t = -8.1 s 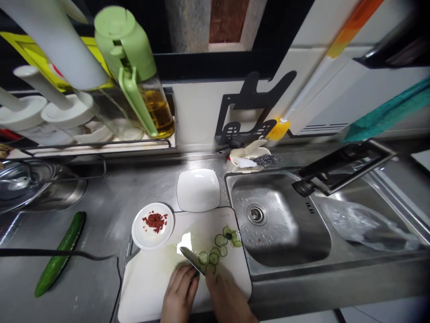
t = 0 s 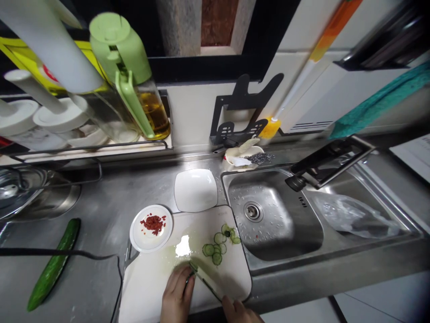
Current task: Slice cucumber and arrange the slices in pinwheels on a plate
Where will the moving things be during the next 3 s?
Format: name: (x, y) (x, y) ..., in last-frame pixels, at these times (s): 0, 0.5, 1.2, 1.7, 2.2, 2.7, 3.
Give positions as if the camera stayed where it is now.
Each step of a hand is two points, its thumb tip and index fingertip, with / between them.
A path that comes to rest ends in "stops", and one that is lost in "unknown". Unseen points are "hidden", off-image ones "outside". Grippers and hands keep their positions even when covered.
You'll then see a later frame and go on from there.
kitchen knife with dark handle: hidden hidden (193, 263) (191, 261) (192, 270) (203, 278) (216, 270)
partly cut cucumber: hidden hidden hidden (191, 277) (134, 271) (135, 275) (129, 296)
left hand: (192, 277)/(193, 269) (191, 276)/(193, 269) (190, 275)/(193, 269) (188, 284)/(191, 269) (137, 270)/(132, 259) (147, 272)/(134, 259) (211, 278)/(210, 269)

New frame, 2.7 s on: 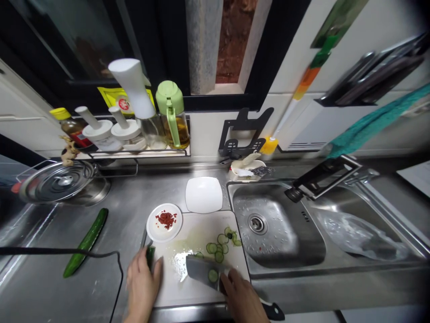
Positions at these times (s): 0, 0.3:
kitchen knife with dark handle: (206, 272) (218, 267)
partly cut cucumber: (150, 257) (144, 273)
left hand: (159, 258)/(148, 246) (213, 271)/(213, 263)
right hand: (236, 293)/(220, 277) (233, 280)/(221, 269)

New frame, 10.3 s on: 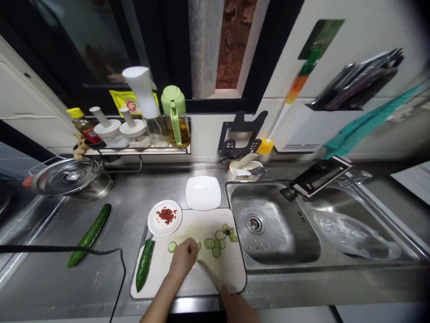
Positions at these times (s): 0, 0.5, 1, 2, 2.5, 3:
left hand: (193, 249)/(196, 252) (186, 251)/(190, 249) (185, 251)/(190, 252) (186, 251)/(190, 252) (168, 246)/(171, 247) (172, 245)/(176, 243)

